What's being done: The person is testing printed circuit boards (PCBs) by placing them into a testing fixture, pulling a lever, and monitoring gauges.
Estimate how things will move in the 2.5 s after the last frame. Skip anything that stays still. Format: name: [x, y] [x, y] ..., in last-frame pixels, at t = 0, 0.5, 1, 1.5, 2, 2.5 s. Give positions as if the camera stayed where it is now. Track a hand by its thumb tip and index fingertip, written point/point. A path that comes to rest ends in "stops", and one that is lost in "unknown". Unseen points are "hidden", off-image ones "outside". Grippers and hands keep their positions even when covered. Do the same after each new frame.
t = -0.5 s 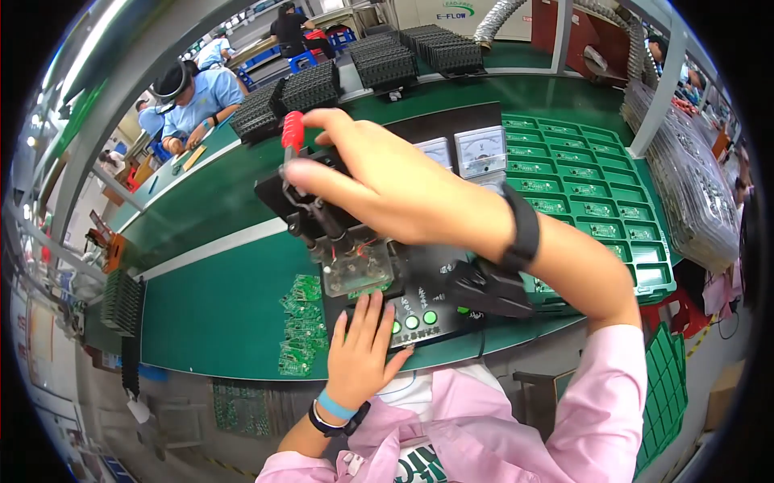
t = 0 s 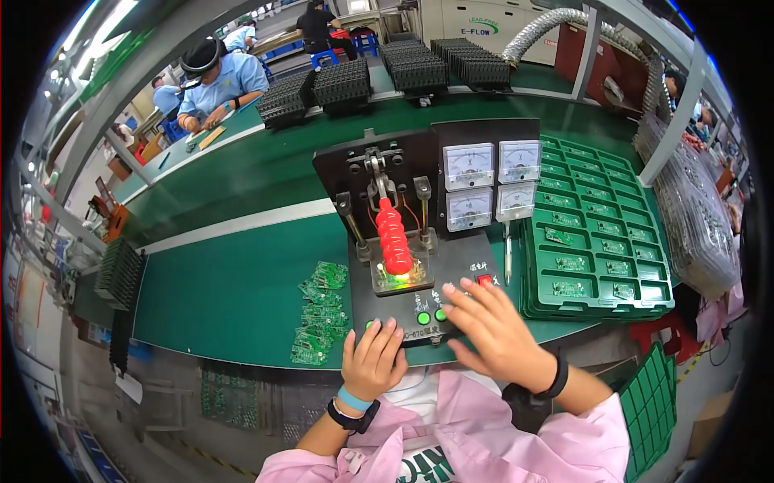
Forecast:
red-handled clamp lever: [393, 238] [393, 238] [409, 238] [372, 58] [374, 104] [374, 104]
small green circuit board: [400, 279] [400, 279] [400, 279] [400, 279] [396, 280] [431, 270]
left hand: [396, 349]/[398, 330] [395, 349]/[397, 331] [407, 349]/[400, 331] [408, 347]/[403, 331] [308, 348]/[310, 335] [350, 323]/[357, 308]
right hand: [459, 343]/[447, 311] [448, 354]/[442, 330] [397, 309]/[390, 286] [360, 157]/[323, 135] [439, 267]/[439, 261] [450, 278]/[455, 264]

